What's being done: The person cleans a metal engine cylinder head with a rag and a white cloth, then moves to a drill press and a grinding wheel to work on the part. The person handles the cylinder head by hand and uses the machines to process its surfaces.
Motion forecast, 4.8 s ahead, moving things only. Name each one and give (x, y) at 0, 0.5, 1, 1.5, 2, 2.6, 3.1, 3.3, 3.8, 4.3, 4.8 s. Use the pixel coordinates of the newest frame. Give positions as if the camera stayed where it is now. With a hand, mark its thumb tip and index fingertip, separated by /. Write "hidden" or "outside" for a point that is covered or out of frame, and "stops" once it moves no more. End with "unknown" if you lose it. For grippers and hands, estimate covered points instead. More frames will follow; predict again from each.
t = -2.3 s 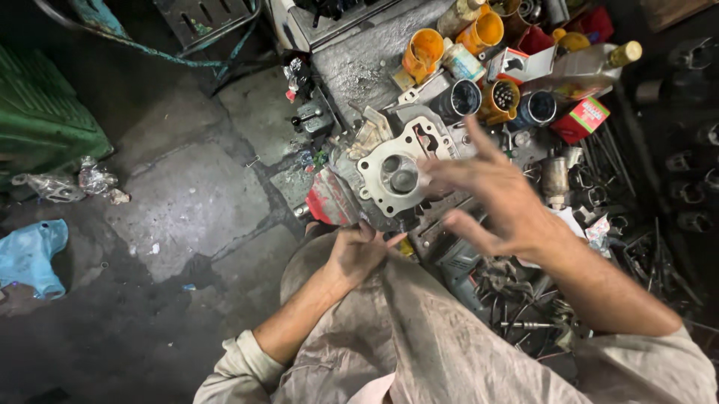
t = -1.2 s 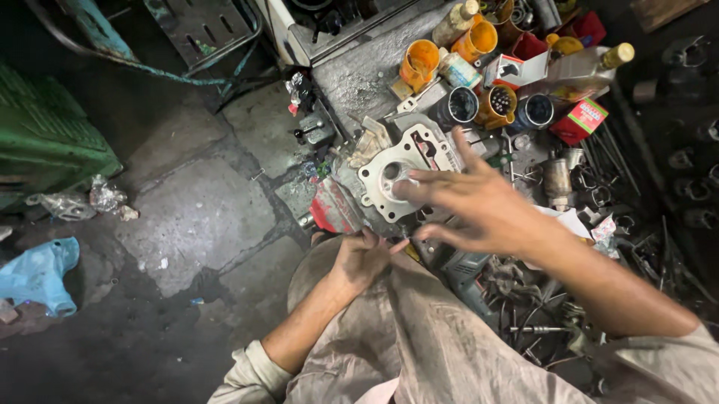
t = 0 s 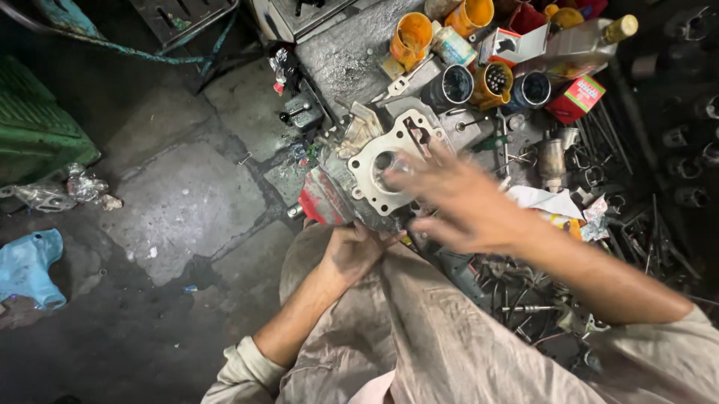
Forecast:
steel engine valve: (392, 180) (397, 177) (404, 177) (405, 182) (404, 182) (406, 178) (408, 179) (405, 182) hidden hidden hidden
left hand: (367, 232)/(371, 209) (367, 231)/(372, 208) (372, 230)/(369, 224) (368, 236)/(365, 232) (371, 232)/(365, 231) (369, 232)/(363, 233) (368, 234)/(363, 232) (370, 236)/(369, 228) (370, 238)/(372, 227) (368, 249)/(363, 237) (317, 208)/(303, 183)
right hand: (419, 224)/(400, 167) (411, 212)/(397, 164) (420, 219)/(404, 164) (432, 215)/(425, 193) (447, 224)/(426, 203) (451, 220)/(428, 202) (453, 210)/(436, 194) (443, 204)/(421, 193) (428, 165)/(430, 134) (499, 138)/(509, 109) (477, 127)/(480, 121)

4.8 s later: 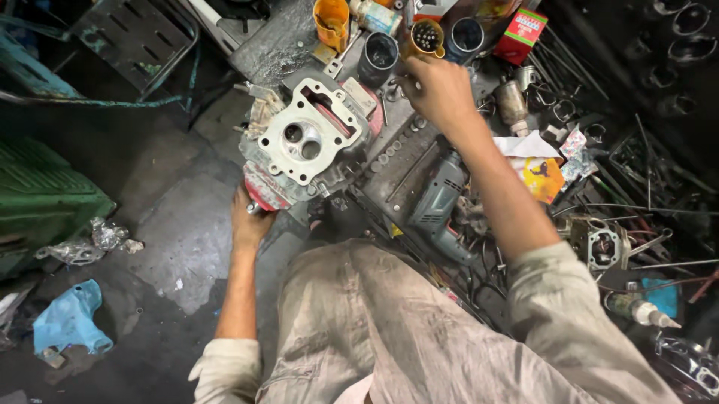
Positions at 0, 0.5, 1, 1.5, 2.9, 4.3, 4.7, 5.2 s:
finned metal engine cylinder head: (306, 137) (306, 139) (306, 138) (325, 133) (457, 340) outside outside outside
left hand: (282, 202)/(265, 182) (287, 246)/(292, 236) (268, 185)/(269, 181) (222, 205)/(220, 192) outside/(421, 303) outside outside outside
right hand: (402, 86)/(405, 79) (357, 171)/(343, 160) (346, 172)/(330, 164) (365, 168)/(329, 159) (447, 321)/(393, 315) outside outside outside

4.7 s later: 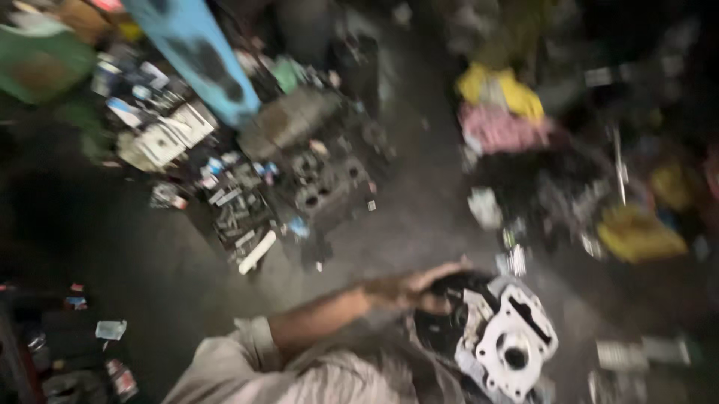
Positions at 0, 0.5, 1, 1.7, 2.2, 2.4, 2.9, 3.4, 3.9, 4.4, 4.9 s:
finned metal engine cylinder head: (489, 337) (484, 149) (491, 41) outside outside outside outside outside outside outside outside
left hand: (442, 306)/(469, 268) (450, 151)/(458, 144) outside outside outside outside outside outside outside outside outside
right hand: (489, 320)/(467, 290) (498, 133)/(474, 130) (545, 7)/(522, 15) outside outside outside outside outside outside outside outside

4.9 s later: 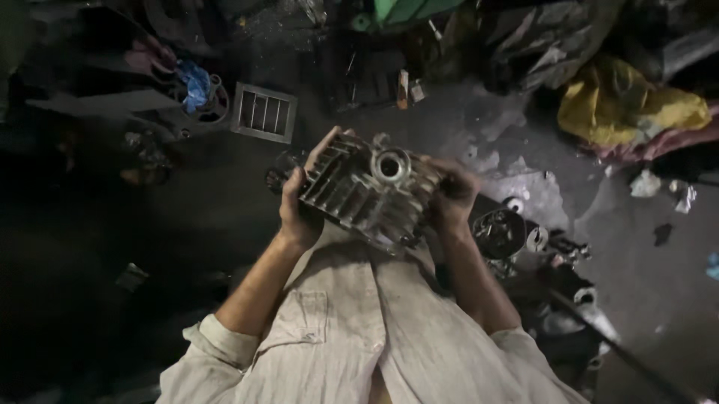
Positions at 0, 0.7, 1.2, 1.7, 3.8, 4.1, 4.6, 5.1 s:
finned metal engine cylinder head: (371, 191) (459, 176) (390, 152) (371, 143) (372, 94) (366, 83) (365, 58) (362, 55)
left hand: (295, 169)/(336, 129) (382, 170)/(421, 119) (327, 135)/(354, 89) (311, 111)/(335, 85) (319, 12)/outside (349, 51)/(362, 52) (344, 45)/(345, 41) (340, 45)/(327, 47)
right hand: (422, 185)/(431, 167) (522, 192)/(484, 158) (482, 162)/(432, 132) (440, 144)/(391, 137) (399, 80)/(382, 85) (387, 73)/(376, 71) (384, 38)/(372, 36) (384, 38)/(369, 37)

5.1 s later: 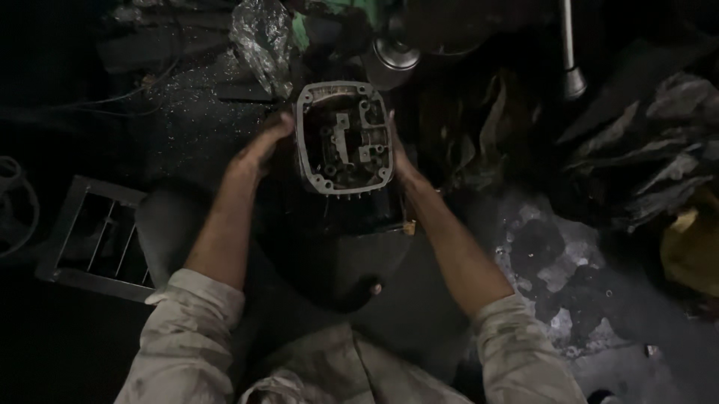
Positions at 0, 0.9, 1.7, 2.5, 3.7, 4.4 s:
finned metal engine cylinder head: (345, 139) (348, 129) (349, 123) (350, 123) (352, 126) (351, 136)
left hand: (295, 113)/(276, 122) (285, 100)/(290, 95) (279, 89)/(306, 81) (274, 92)/(308, 81) (285, 96)/(298, 86) (293, 114)/(292, 97)
right hand: (394, 109)/(361, 111) (407, 110)/(372, 105) (411, 112)/(392, 105) (414, 111)/(384, 105) (415, 113)/(387, 106) (398, 123)/(384, 129)

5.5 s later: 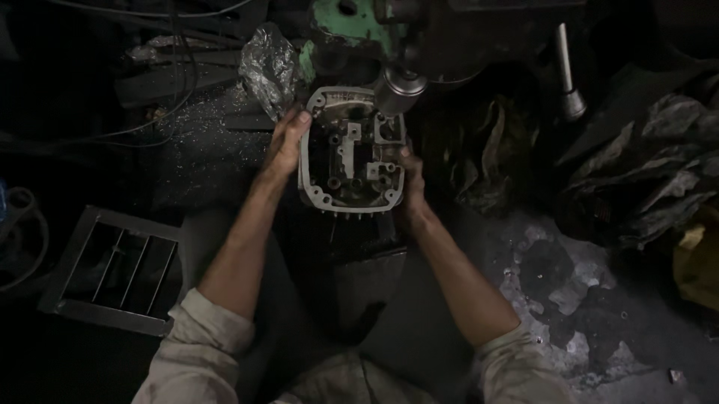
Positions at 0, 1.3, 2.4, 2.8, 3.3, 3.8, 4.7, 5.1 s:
left hand: (305, 111)/(305, 107) (305, 134)/(307, 131) (304, 124)/(322, 132) (298, 118)/(321, 127) (298, 117)/(319, 119) (298, 116)/(319, 130) (294, 108)/(309, 98) (290, 106)/(314, 104)
right hand: (405, 149)/(380, 142) (406, 155)/(387, 160) (428, 165)/(387, 141) (418, 148)/(385, 145) (415, 143)/(387, 146) (406, 146)/(381, 144) (412, 139)/(382, 138) (415, 142)/(380, 140)

